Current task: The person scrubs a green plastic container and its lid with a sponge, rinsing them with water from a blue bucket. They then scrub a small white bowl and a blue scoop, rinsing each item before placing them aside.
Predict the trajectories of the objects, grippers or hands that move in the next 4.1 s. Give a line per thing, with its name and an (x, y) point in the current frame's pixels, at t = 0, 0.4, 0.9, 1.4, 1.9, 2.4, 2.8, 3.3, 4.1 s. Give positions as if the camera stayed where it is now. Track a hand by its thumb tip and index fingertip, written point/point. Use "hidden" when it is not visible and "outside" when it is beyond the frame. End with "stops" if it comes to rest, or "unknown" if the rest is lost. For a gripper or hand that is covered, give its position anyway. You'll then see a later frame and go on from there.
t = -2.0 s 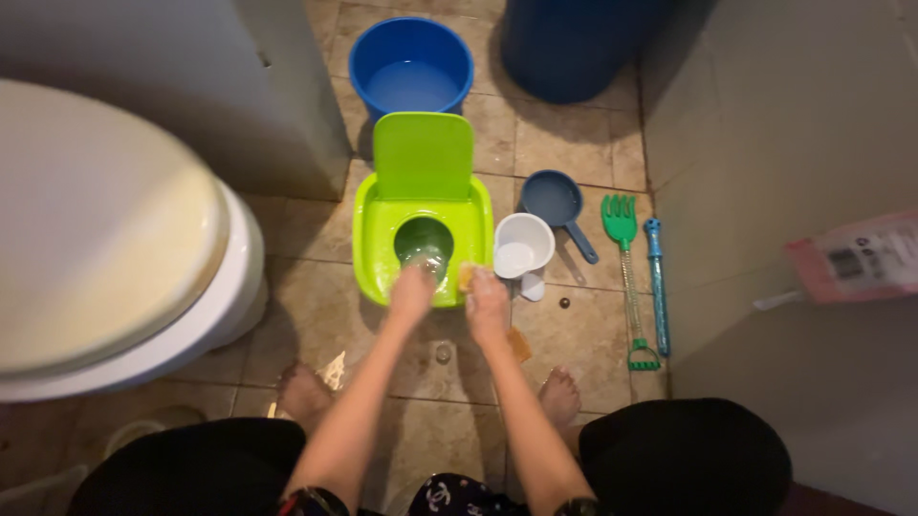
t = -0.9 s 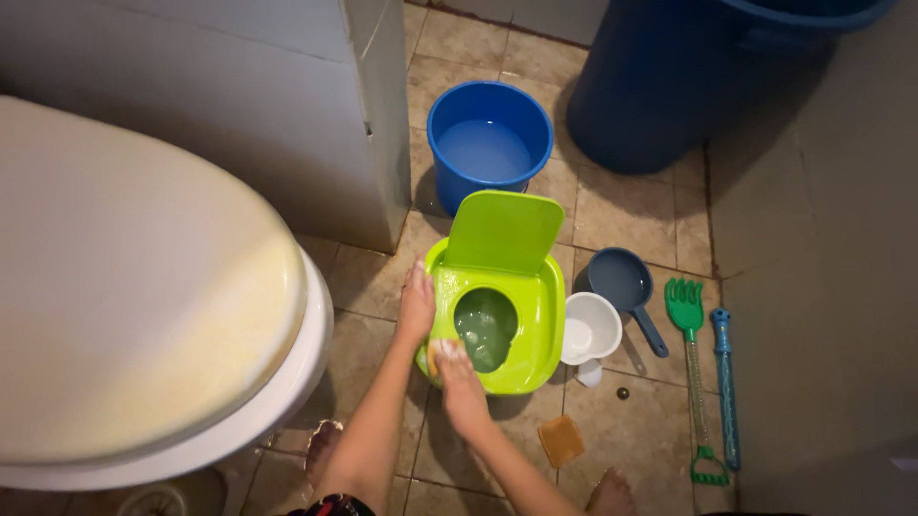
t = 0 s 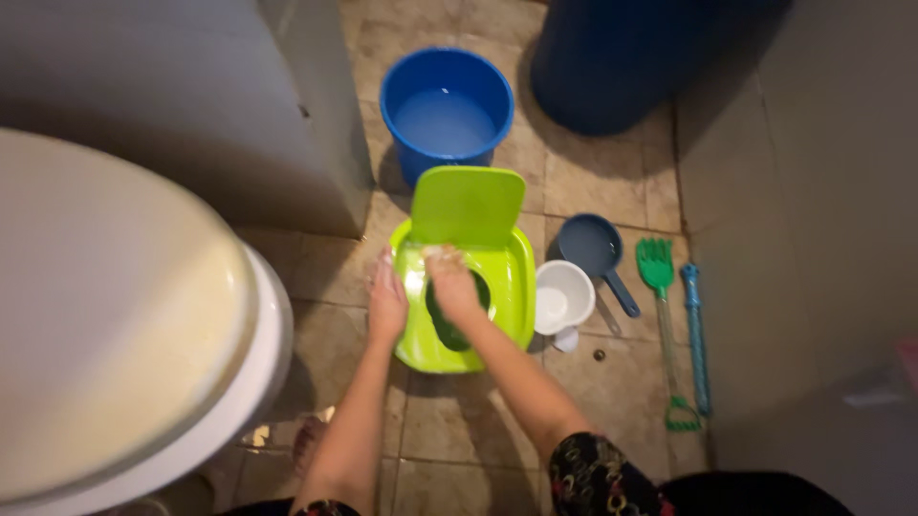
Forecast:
soapy yellow sponge with gray pad: (440, 258) (507, 323) (496, 296) (461, 349) (461, 349) (463, 347) (453, 278) (463, 356) (436, 241)
left hand: (397, 276)/(387, 248) (398, 277)/(385, 248) (397, 279)/(386, 250) (394, 282)/(384, 251) (394, 288)/(386, 253) (394, 291)/(386, 256) (397, 294)/(386, 260) (397, 299)/(387, 260) (393, 265)/(388, 241)
right hand: (444, 279)/(434, 261) (498, 338)/(500, 312) (496, 315)/(491, 296) (458, 360)/(454, 352) (465, 360)/(454, 354) (464, 353)/(458, 342) (438, 270)/(444, 274) (469, 360)/(460, 350) (436, 250)/(431, 242)

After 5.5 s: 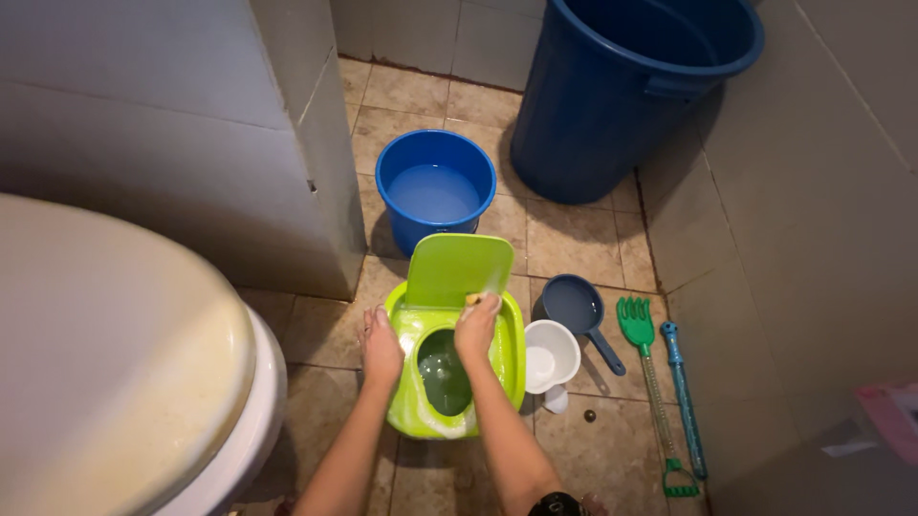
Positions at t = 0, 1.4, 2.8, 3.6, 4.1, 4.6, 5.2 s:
green potty seat with hinged lid: (455, 343) (451, 341) (456, 345) (458, 361) (461, 357) (461, 365) (459, 365)
soapy yellow sponge with gray pad: (479, 300) (506, 287) (520, 277) (408, 366) (428, 366) (448, 385) (457, 313)
left hand: (386, 336)/(380, 308) (385, 338)/(379, 315) (391, 346)/(385, 325) (360, 368)/(355, 347) (395, 353)/(371, 332) (392, 360)/(389, 317) (391, 365)/(384, 327)
right hand: (473, 298)/(488, 286) (501, 291)/(514, 282) (514, 280)/(522, 263) (398, 387)/(401, 367) (432, 394)/(418, 367) (445, 399)/(439, 372) (454, 320)/(450, 312)

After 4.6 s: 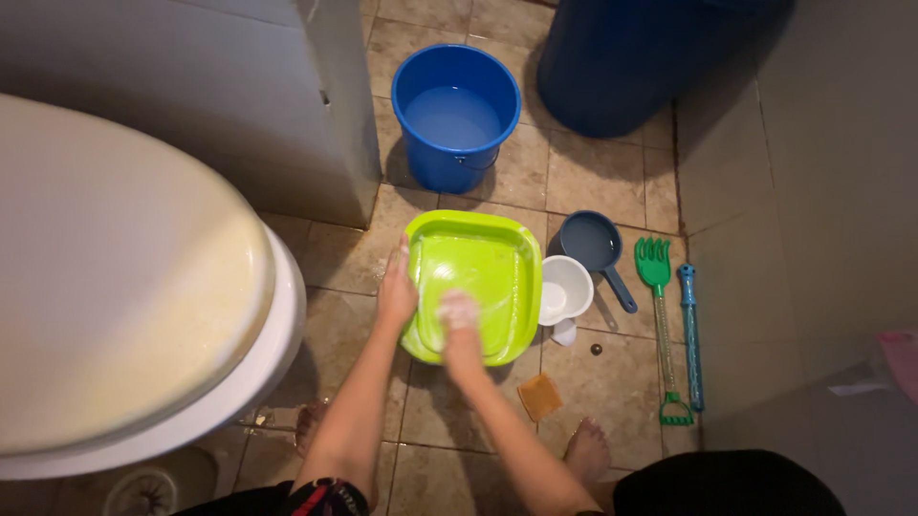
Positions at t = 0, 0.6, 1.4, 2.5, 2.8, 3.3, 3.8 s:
soapy yellow sponge with gray pad: (458, 305) (470, 238) (500, 313) (519, 358) (532, 294) (475, 203) (398, 242)
left hand: (404, 278)/(402, 235) (403, 283)/(396, 244) (402, 286)/(397, 248) (407, 284)/(394, 263) (408, 283)/(390, 263) (413, 280)/(396, 263) (406, 309)/(382, 290)
right hand: (454, 318)/(450, 293) (466, 244)/(462, 236) (492, 328)/(499, 306) (504, 365)/(511, 354) (525, 301)/(535, 292) (478, 207)/(484, 201) (381, 259)/(384, 247)

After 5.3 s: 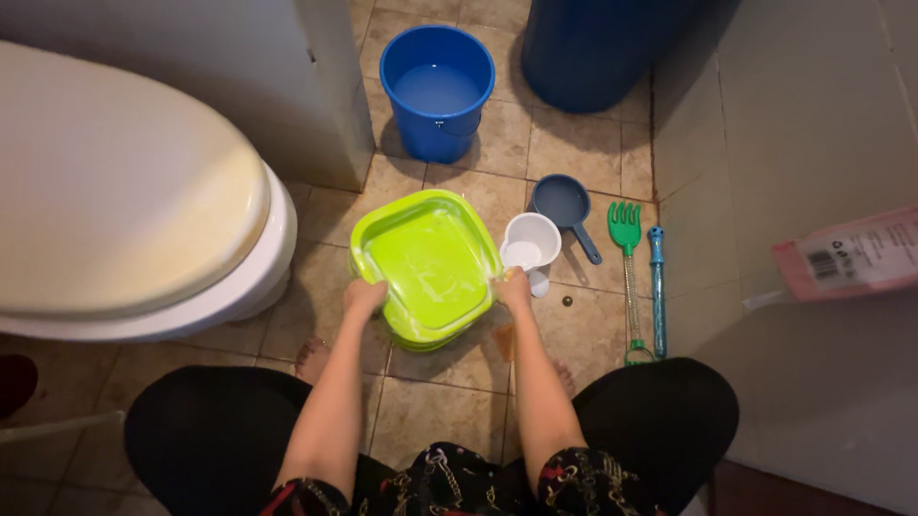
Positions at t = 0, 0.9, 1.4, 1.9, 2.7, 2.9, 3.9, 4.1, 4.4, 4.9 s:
green potty seat with hinged lid: (426, 264) (471, 217) (553, 244) (632, 295) (588, 340) stops
green plastic basin: (422, 308) (422, 308) (422, 308) (422, 308) (422, 308) (422, 308) (421, 243) (429, 216) (444, 186) (469, 162)
soapy yellow sponge with gray pad: (506, 277) hidden hidden hidden hidden (547, 328) stops
left hand: (384, 283)/(370, 289) (445, 212)/(421, 213) (492, 246)/(479, 246) (480, 299)/(476, 275) (422, 289)/(419, 269) (380, 295)/(354, 282) (388, 284)/(387, 287) (391, 244)/(384, 251) (404, 195)/(398, 199) (457, 143)/(434, 153)
right hand: (490, 276)/(510, 268) (510, 265)/(524, 252) (613, 282)/(617, 278) (639, 305)/(651, 294) (516, 334)/(531, 322) (529, 319)/(572, 320) (438, 308)/(439, 307) (429, 276)/(434, 274) (441, 217)/(445, 220) (476, 170)/(490, 180)

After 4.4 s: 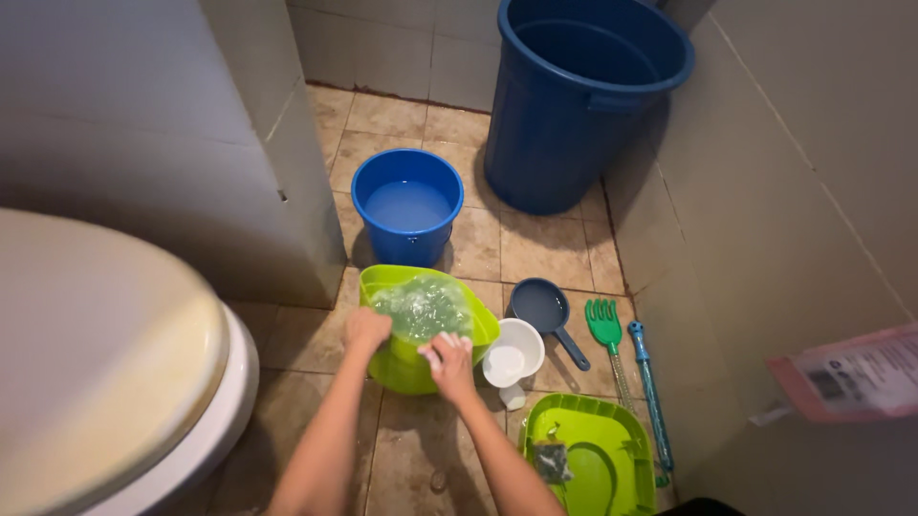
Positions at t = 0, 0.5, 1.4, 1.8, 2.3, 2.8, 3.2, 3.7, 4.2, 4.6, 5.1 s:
green plastic basin: (426, 328) (446, 305) (457, 277) (452, 267) (408, 327) (394, 345) (394, 345) (394, 345) (386, 324) (385, 326) (369, 323)
dark blue water scoop: (538, 307) (538, 307) (538, 307) (538, 307) (538, 307) (538, 307) (539, 299) (561, 298) (552, 341) (393, 493) (390, 470)
left hand: (382, 320)/(375, 323) (435, 266)/(411, 275) (409, 297)/(410, 316) (398, 303)/(399, 322) (342, 344)/(343, 374) (345, 408)/(343, 419) (406, 428)/(397, 409) (386, 428)/(389, 420) (393, 345)/(383, 349) (386, 333)/(382, 331) (359, 351)/(357, 350)
right hand: (423, 349)/(427, 350) (456, 295)/(471, 304) (469, 214)/(489, 238) (495, 185)/(494, 201) (379, 348)/(411, 355) (419, 385)/(426, 374) (560, 309)/(577, 322) (572, 314)/(582, 331) (577, 371)/(583, 378) (430, 476)/(442, 493) (424, 452)/(436, 474)

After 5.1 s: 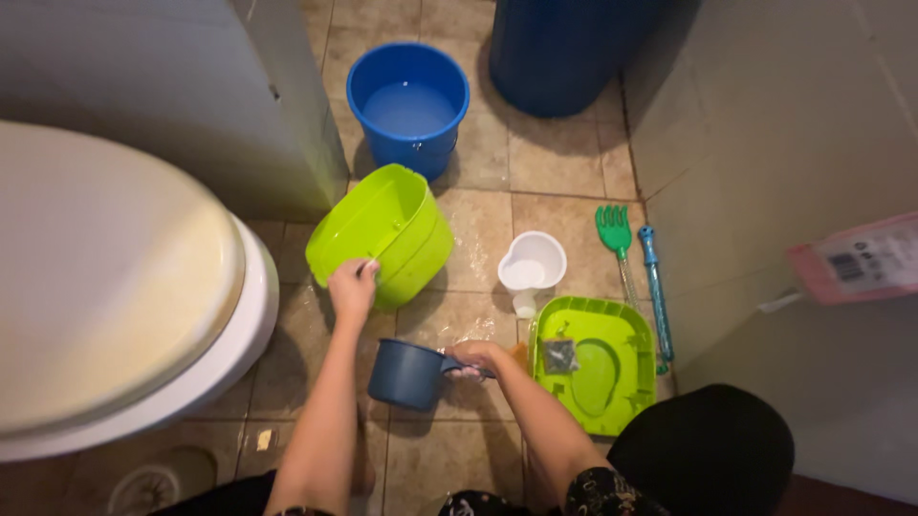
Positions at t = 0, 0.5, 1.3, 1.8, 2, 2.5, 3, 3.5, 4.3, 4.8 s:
green plastic basin: (380, 236) (387, 244) (405, 251) (405, 251) (405, 251) (405, 251) (405, 251) (408, 276) (427, 279) (429, 292)
soapy yellow sponge with gray pad: (559, 355) (559, 355) (559, 355) (559, 355) (559, 355) (559, 355) (559, 355) (559, 355) (555, 346) (437, 274)
dark blue water scoop: (409, 374) (459, 333) (446, 101) (430, 112) (414, 124) (407, 86) (527, 141) (590, 247) stops
left hand: (372, 265)/(370, 264) (397, 278)/(391, 277) (435, 293)/(425, 279) (388, 245)/(371, 217) (385, 248)/(371, 218) (409, 249)/(402, 217) (451, 297)/(445, 286) (446, 330)/(444, 334) (406, 324)/(398, 294) (372, 318)/(359, 293)
right hand: (440, 358)/(452, 376) (499, 311)/(502, 327) (451, 128)/(472, 132) (428, 128)/(430, 128) (417, 133)/(427, 132) (430, 96)/(439, 120) (548, 157)/(548, 180) (599, 260)/(592, 279) (558, 336)/(573, 342) (444, 282)/(448, 269)

